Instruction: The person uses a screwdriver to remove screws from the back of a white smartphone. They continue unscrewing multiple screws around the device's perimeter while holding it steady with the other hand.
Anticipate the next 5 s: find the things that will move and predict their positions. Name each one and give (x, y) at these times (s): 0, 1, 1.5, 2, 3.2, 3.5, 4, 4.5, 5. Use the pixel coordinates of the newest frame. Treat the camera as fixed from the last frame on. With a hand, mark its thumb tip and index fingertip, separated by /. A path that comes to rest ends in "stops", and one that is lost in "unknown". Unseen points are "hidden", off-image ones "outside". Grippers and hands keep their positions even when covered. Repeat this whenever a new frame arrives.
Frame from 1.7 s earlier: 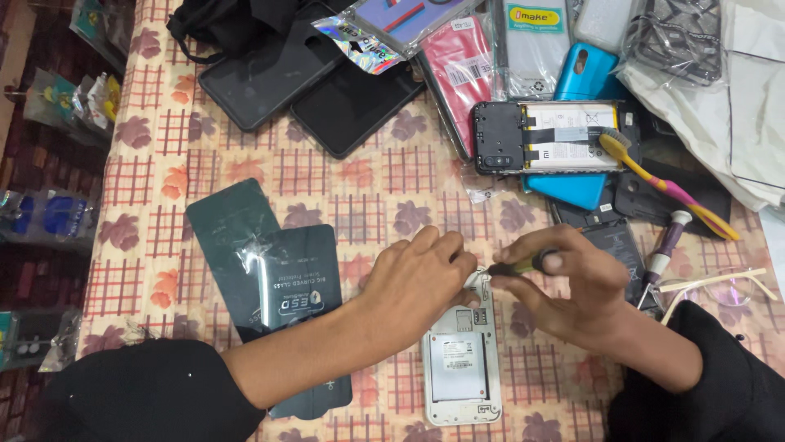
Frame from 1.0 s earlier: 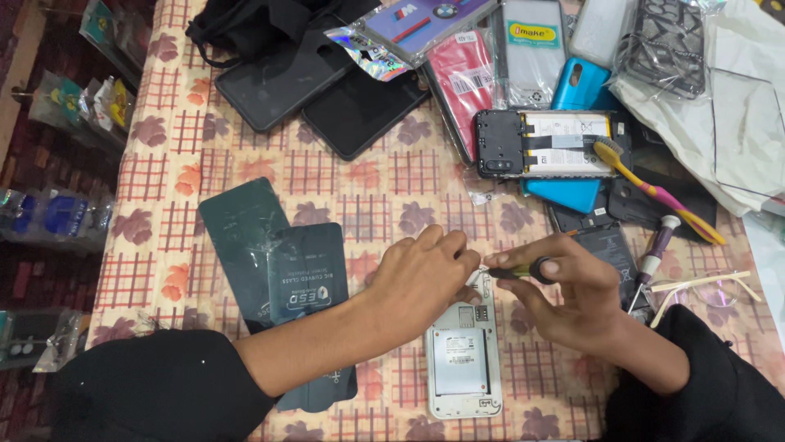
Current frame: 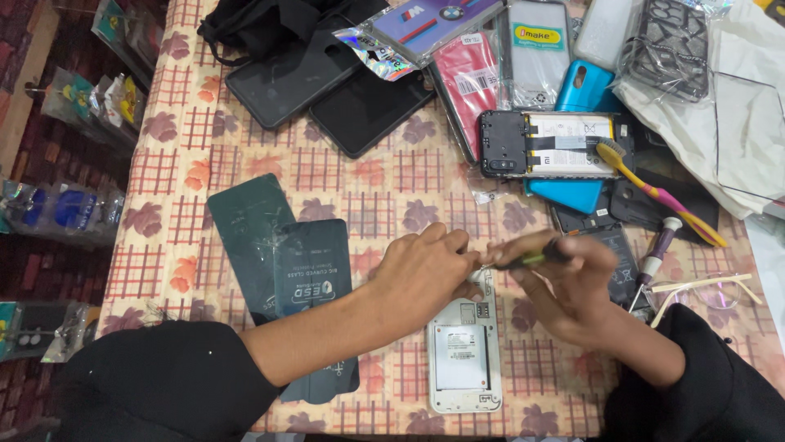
black and yellow-green screwdriver: (527, 259) (521, 293) (524, 274) (683, 239) (592, 237) (548, 246) (543, 252) (543, 259) (537, 267)
left hand: (474, 299)/(467, 268) (472, 272)/(470, 269) (489, 263)/(477, 264) (477, 262)/(477, 259) (471, 282)/(475, 264) stops
right hand: (511, 275)/(552, 239) (514, 309)/(545, 278) (518, 293)/(552, 250) (604, 262)/(735, 239) (566, 247)/(651, 214) (532, 265)/(593, 227) (525, 270)/(586, 234) (524, 277)/(584, 243) (524, 277)/(581, 256)

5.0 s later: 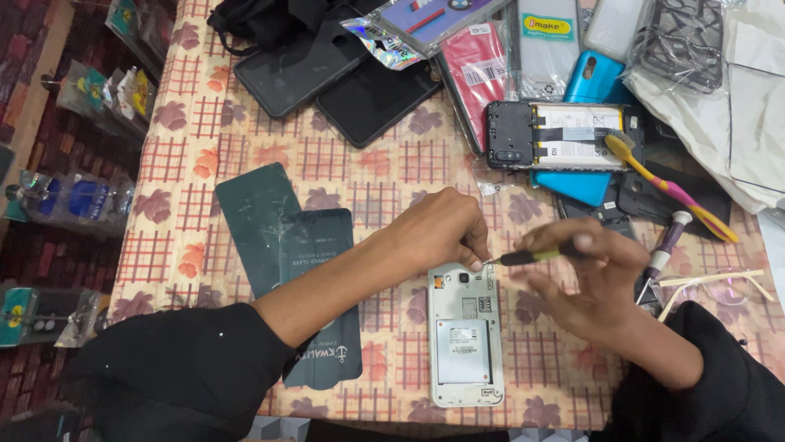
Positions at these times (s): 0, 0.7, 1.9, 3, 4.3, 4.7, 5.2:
black and yellow-green screwdriver: (540, 254) (565, 249) (523, 345) (549, 320) (508, 350) (499, 344) (487, 363)
right hand: (527, 266)/(584, 242) (526, 263)/(604, 239) (550, 395)/(513, 318) (520, 297)/(517, 296) (503, 331)/(499, 327) (511, 369)/(498, 365) (486, 382)/(481, 370)

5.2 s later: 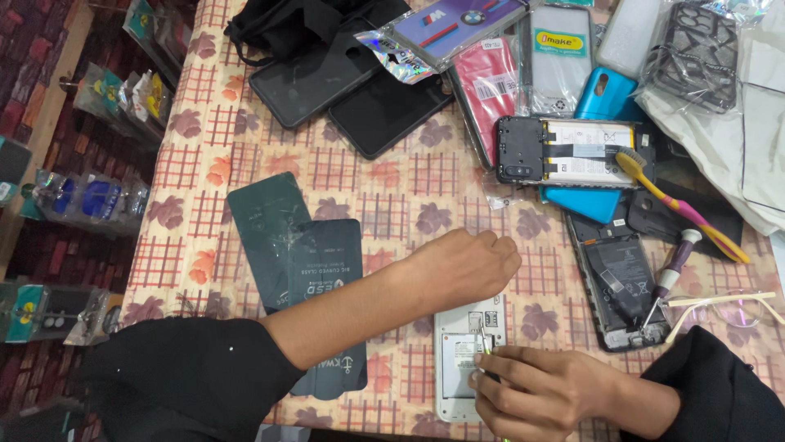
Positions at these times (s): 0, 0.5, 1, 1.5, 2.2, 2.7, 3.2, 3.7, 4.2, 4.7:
black and yellow-green screwdriver: (492, 383) (495, 393) (531, 404) (530, 269) (515, 253) (514, 266) (507, 272) (513, 283) (499, 295) (495, 292)
left hand: (492, 272)/(498, 263) (476, 262)/(472, 245) (421, 256)/(423, 256) (446, 240)/(443, 239) (426, 246)/(431, 244) (429, 264)/(431, 236) (419, 252)/(423, 233) (445, 312)/(453, 267) (441, 282)/(452, 268) (438, 283)/(455, 268)
right hand: (491, 403)/(486, 390) (501, 400)/(483, 397) (545, 434)/(504, 361) (507, 275)/(587, 245) (490, 267)/(547, 225) (489, 276)/(541, 249) (483, 278)/(528, 258) (501, 285)/(534, 269) (478, 296)/(527, 298) (472, 296)/(527, 285)

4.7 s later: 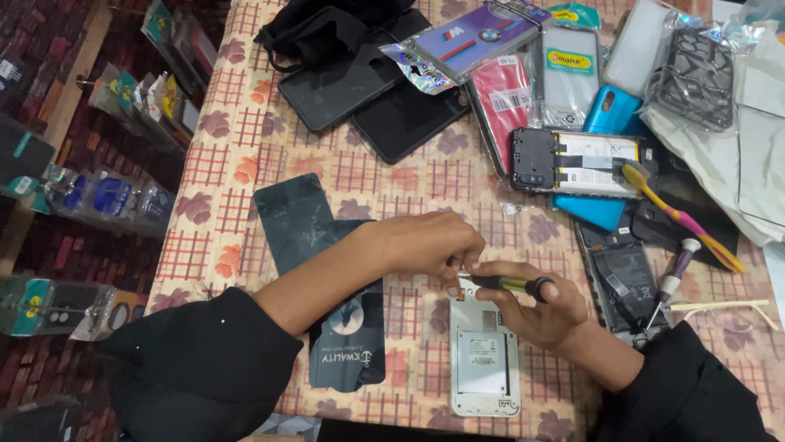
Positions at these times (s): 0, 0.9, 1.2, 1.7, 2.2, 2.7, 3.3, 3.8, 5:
black and yellow-green screwdriver: (507, 284) (507, 266) (499, 256) (503, 257) (496, 271) (506, 261) (510, 256) (509, 256) (507, 266)
left hand: (451, 277)/(467, 263) (453, 284)/(458, 269) (457, 281)/(466, 269) (455, 285)/(466, 265) (458, 282)/(484, 261) (452, 286)/(464, 264) (457, 290)/(468, 260) (454, 284)/(469, 259) (447, 271)/(463, 269)
right hand: (483, 290)/(538, 273) (501, 278)/(544, 257) (489, 279)/(537, 248) (493, 274)/(533, 241) (481, 291)/(524, 261) (491, 278)/(534, 244) (490, 276)/(540, 233) (487, 276)/(540, 240) (481, 281)/(538, 257)

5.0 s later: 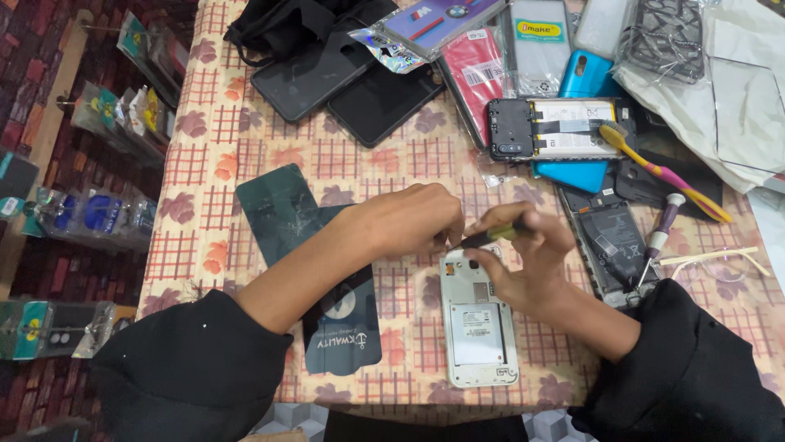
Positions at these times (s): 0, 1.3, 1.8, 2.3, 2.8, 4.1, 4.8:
black and yellow-green screwdriver: (493, 235) (488, 231) (510, 219) (515, 212) (510, 212) (512, 227) (508, 232)
left hand: (435, 248)/(451, 245) (425, 240)/(446, 242) (448, 253)/(450, 248) (454, 250)/(448, 247) (445, 254)/(438, 259) (442, 250)/(442, 249) (443, 259)/(442, 244)
right hand: (470, 253)/(521, 220) (464, 248)/(512, 213) (483, 247)/(531, 196) (490, 240)/(539, 178) (484, 241)/(539, 177) (489, 251)/(537, 198) (488, 254)/(528, 208)

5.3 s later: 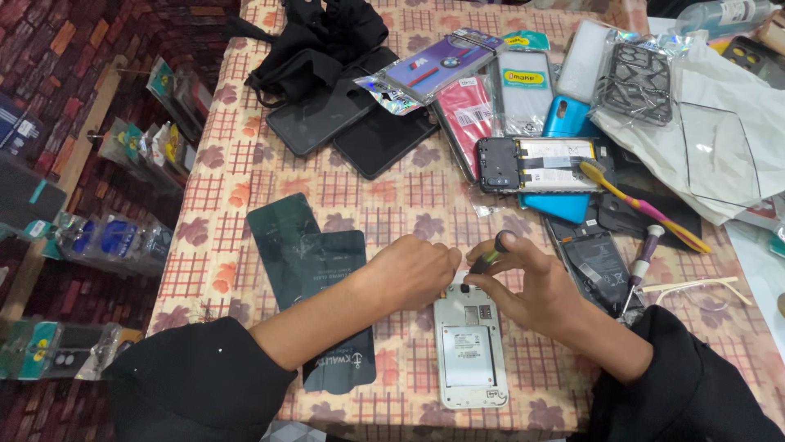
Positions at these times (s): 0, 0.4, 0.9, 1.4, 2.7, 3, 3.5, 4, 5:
black and yellow-green screwdriver: (488, 258) (482, 266) (486, 261) (486, 266) (576, 305) (555, 317) (547, 317) (542, 316) (537, 316)
white smartphone with back cover off: (470, 340) (469, 340) (470, 338) (467, 338) (467, 274) (466, 270) stops
left hand: (438, 279)/(438, 265) (437, 284)/(440, 261) (438, 277)/(441, 253) (414, 236)/(412, 225) (458, 345)/(483, 263) stops
right hand: (473, 280)/(503, 235) (470, 284)/(497, 244) (473, 282)/(501, 240) (471, 285)/(500, 250) (542, 323)/(609, 297) (527, 338)/(583, 302) (527, 337)/(538, 303) (511, 330)/(554, 296) (523, 340)/(560, 313)

